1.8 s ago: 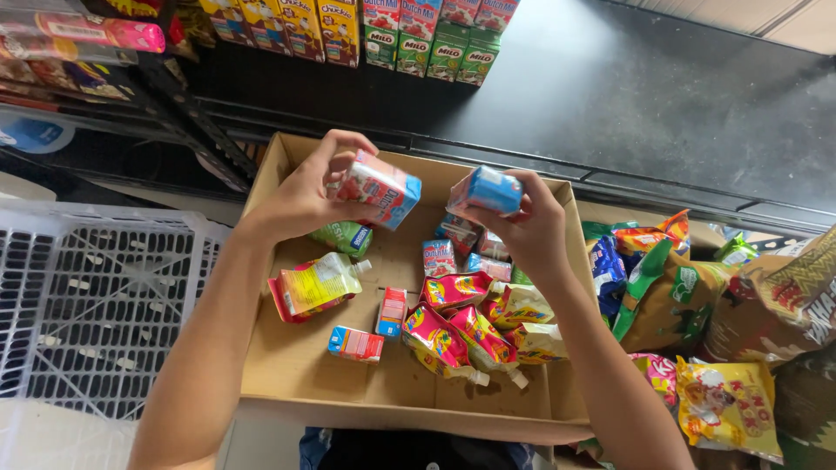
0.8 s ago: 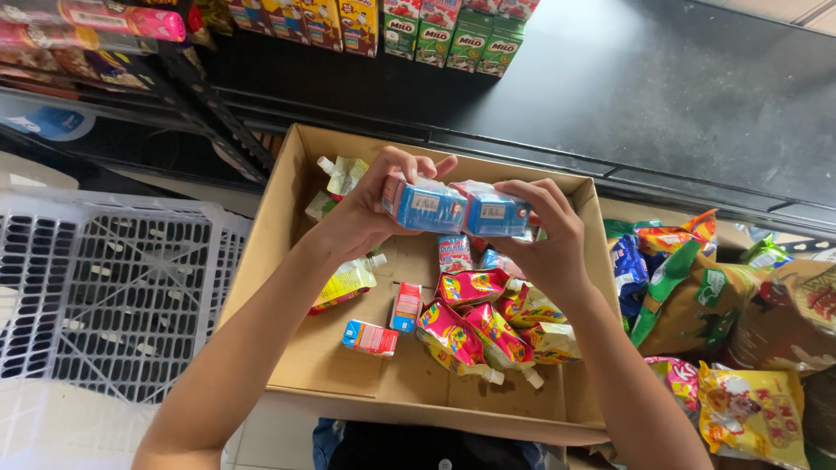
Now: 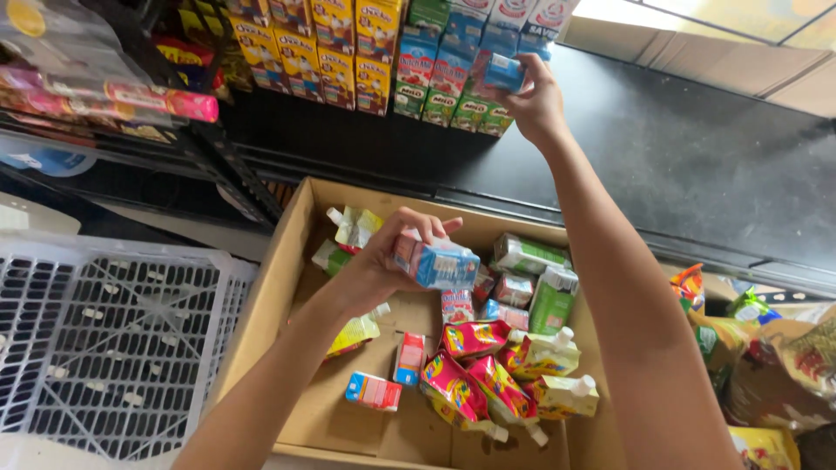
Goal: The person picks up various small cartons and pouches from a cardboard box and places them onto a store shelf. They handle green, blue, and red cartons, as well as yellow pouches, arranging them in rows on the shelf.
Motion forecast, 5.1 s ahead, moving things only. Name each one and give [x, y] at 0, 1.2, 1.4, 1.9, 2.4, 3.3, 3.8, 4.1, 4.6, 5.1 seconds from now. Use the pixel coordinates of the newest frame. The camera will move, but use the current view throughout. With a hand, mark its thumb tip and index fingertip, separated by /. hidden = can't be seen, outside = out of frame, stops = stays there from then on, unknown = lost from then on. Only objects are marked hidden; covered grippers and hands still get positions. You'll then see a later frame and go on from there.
blue and pink drink carton: [502, 72] [527, 60] [527, 60] [527, 60] hidden hidden hidden hidden hidden hidden
blue and pink drink carton: [439, 265] [427, 249] [427, 251] [523, 116] [533, 80] [519, 103] stops
blue and red drink carton with straw: [482, 283] [482, 283] [482, 283] [482, 283] [482, 283] [482, 283] [467, 276] [459, 267] [358, 246] [309, 227]
small red and white carton: [515, 290] [515, 290] [515, 290] [515, 290] [515, 290] [515, 290] [515, 290] [515, 290] [515, 290] [468, 284]
left hand: [431, 295]/[427, 243] [428, 278]/[417, 220] [425, 279]/[415, 222] [390, 216]/[382, 170] [353, 200]/[360, 176] [331, 183]/[328, 162] [333, 194]/[332, 174] [376, 233]/[376, 214] [359, 239]/[357, 218] [291, 219]/[284, 200]
right hand: [491, 91]/[511, 62] [451, 275]/[453, 225] [455, 278]/[452, 227] [535, 138]/[546, 98] [511, 101]/[555, 82] [496, 230]/[498, 218] [477, 289]/[480, 267] [449, 285]/[465, 244] [522, 273]/[519, 257] [477, 293]/[473, 269]

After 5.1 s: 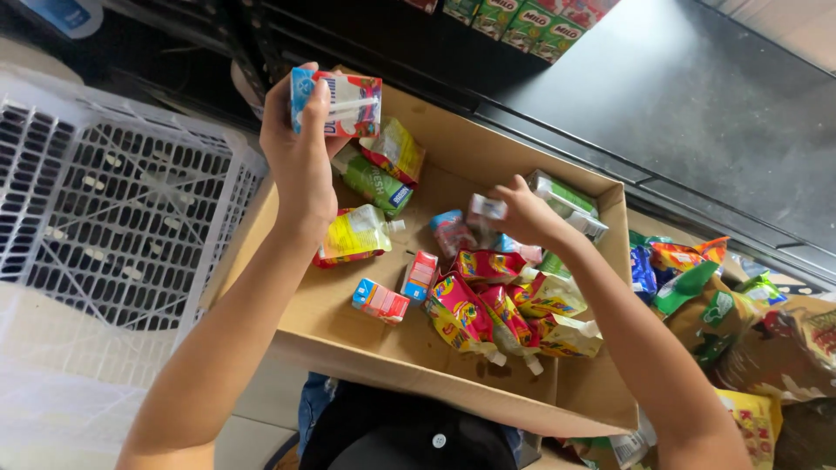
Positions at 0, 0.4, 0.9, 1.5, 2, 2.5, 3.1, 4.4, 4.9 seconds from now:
blue and red drink carton with straw: [338, 104] [338, 102] [374, 122] [414, 164] [418, 210] [416, 215] [442, 232] [449, 236] [449, 236]
small red and white carton: [486, 214] [462, 171] stops
blue and pink drink carton: [452, 232] [443, 224] [453, 203] stops
blue and pink drink carton: [520, 247] [508, 235] [495, 222] [493, 202] stops
pink and yellow spout pouch: [490, 266] [490, 266] [490, 266] [484, 258] [565, 188] [572, 179] [523, 233] [535, 226] [535, 226]
green Nestle milk carton: [564, 198] [564, 198] [564, 198] [564, 198] [564, 198] [564, 198] [564, 198] [616, 190] [427, 210]
green Nestle milk carton: [575, 235] [575, 235] [575, 235] [575, 235] [575, 235] [575, 235] [575, 235] [575, 235] [592, 220]
left hand: [319, 89]/[312, 69] [317, 87]/[310, 66] [358, 107]/[347, 81] [425, 164]/[413, 138] [425, 223]/[419, 195] [420, 230]/[410, 196] [416, 242]/[421, 221] [460, 223]/[460, 207] [451, 227]/[451, 195]
right hand: [493, 226]/[494, 200] [452, 244]/[474, 225] [512, 242]/[493, 233] [504, 281]/[495, 237] [588, 210]/[587, 181] [585, 192]/[593, 174] [549, 257]/[551, 240] [589, 208]/[638, 192] [546, 225]/[536, 198]

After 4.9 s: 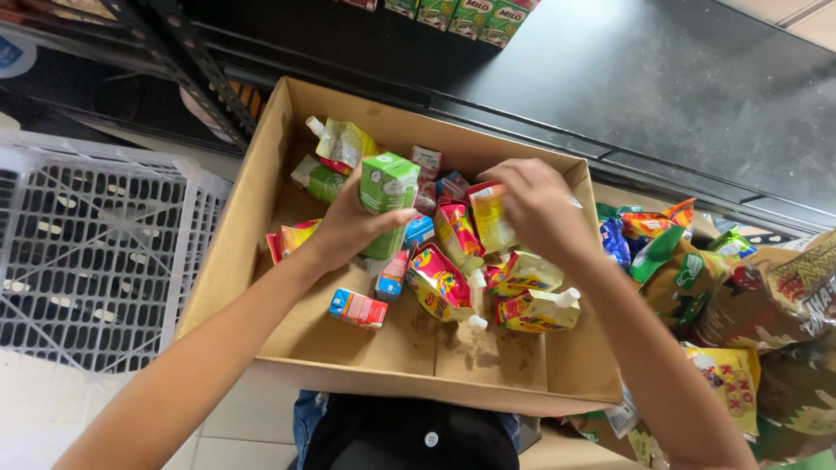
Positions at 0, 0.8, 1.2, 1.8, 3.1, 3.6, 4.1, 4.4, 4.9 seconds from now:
green Nestle milk carton: [387, 202] [346, 161] [383, 178] [388, 191] [402, 245] stops
green Nestle milk carton: [550, 187] [571, 146] [476, 207] [513, 237] [526, 234] [526, 258] [521, 266] stops
left hand: [410, 215]/[407, 184] [387, 178]/[338, 126] [414, 205]/[384, 149] [410, 209]/[401, 172] [385, 273]/[402, 224] [388, 275]/[402, 224] stops
right hand: [506, 200]/[492, 175] [583, 189]/[605, 146] [519, 224]/[470, 209] [471, 273]/[482, 219] [505, 260]/[506, 206] [489, 286]/[515, 213] [487, 280]/[503, 216] [487, 282]/[503, 216] [484, 288]/[500, 215]

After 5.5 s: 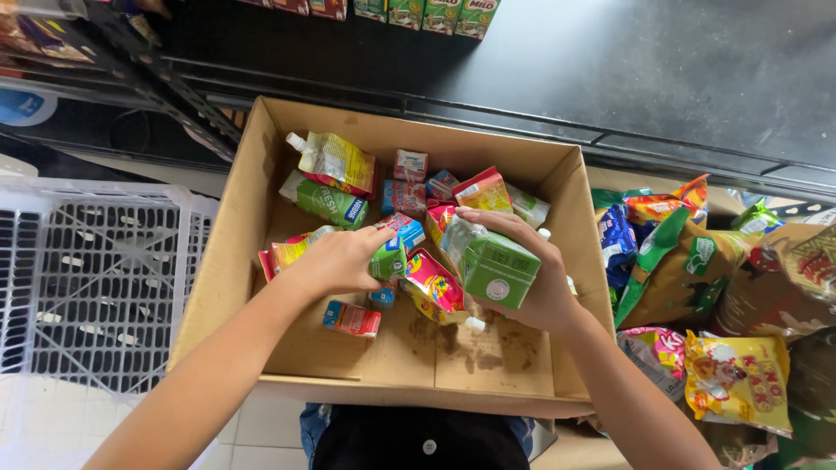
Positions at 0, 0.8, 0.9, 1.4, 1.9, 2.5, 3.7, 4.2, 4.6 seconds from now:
green Nestle milk carton: [387, 258] [388, 259] [388, 260] [389, 257] [388, 257] [386, 255] [396, 249] [367, 253] [370, 262]
green Nestle milk carton: [492, 266] [493, 267] [492, 268] [491, 272] [488, 275] [495, 287] [399, 133] outside outside
left hand: [384, 287]/[392, 233] [385, 287]/[394, 233] [385, 286]/[394, 233] [384, 283]/[394, 233] [382, 283]/[393, 230] [386, 282]/[391, 231] [390, 281]/[389, 231] [404, 284]/[402, 234] [411, 275]/[412, 235]
right hand: [465, 293]/[470, 217] [464, 293]/[471, 219] [464, 295]/[471, 219] [460, 295]/[466, 221] [463, 294]/[464, 223] [466, 311]/[466, 237] [400, 178]/[394, 102] outside outside

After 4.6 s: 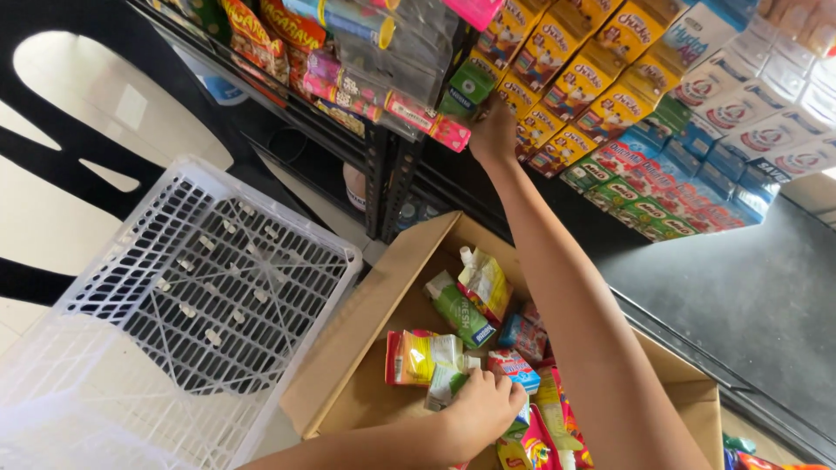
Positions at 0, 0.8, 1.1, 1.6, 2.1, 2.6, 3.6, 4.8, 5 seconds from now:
green Nestle milk carton: [460, 386] [556, 382] [569, 376] [610, 463] [602, 455] outside [599, 469] [466, 125] [457, 119]
green Nestle milk carton: [468, 89] [482, 103] stops
left hand: [493, 422]/[513, 385] [546, 418]/[552, 346] [575, 406]/[556, 321] outside/[622, 430] outside/[564, 419] outside/[568, 448] outside/[563, 440] outside outside
right hand: [447, 118]/[472, 98] [579, 245]/[578, 231] [557, 420]/[583, 363] [564, 464]/[576, 393] [549, 442]/[588, 391] [554, 455]/[581, 398] [551, 454]/[579, 397] [449, 158]/[476, 123] [440, 153]/[458, 119]

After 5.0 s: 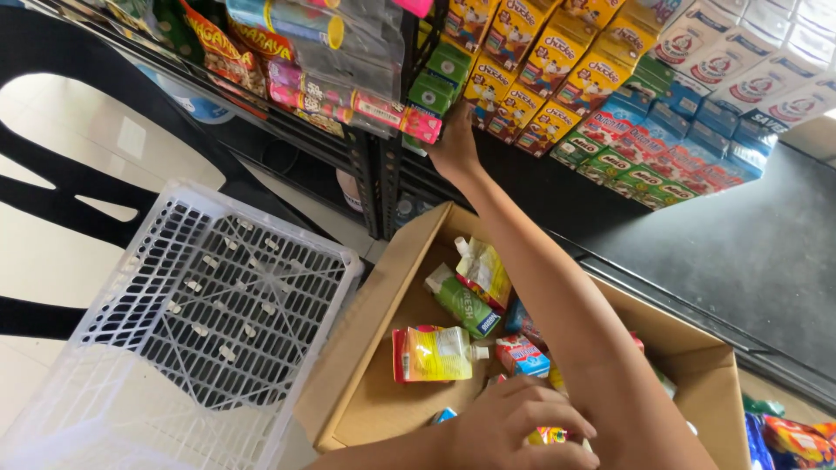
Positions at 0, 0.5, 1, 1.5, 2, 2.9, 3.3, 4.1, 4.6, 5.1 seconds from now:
green Nestle milk carton: [462, 302] [462, 302] [480, 315] [530, 363] [605, 410] [594, 448] [593, 449] [603, 449] [571, 217] [447, 131]
left hand: [567, 456]/[583, 458] [562, 418]/[572, 415] [511, 326]/[524, 321] [507, 376]/[526, 320] [564, 446]/[580, 374] [561, 432]/[580, 387] [553, 428]/[579, 386] [563, 445]/[584, 393] [567, 375]/[540, 292] [570, 396]/[569, 327]
right hand: [417, 138]/[431, 101] [474, 139]/[499, 121] [484, 344]/[496, 314] [535, 390]/[539, 337] [627, 432]/[646, 372] outside/[651, 452] outside/[649, 462] outside/[632, 429] [558, 245]/[587, 187] [440, 149]/[463, 99]

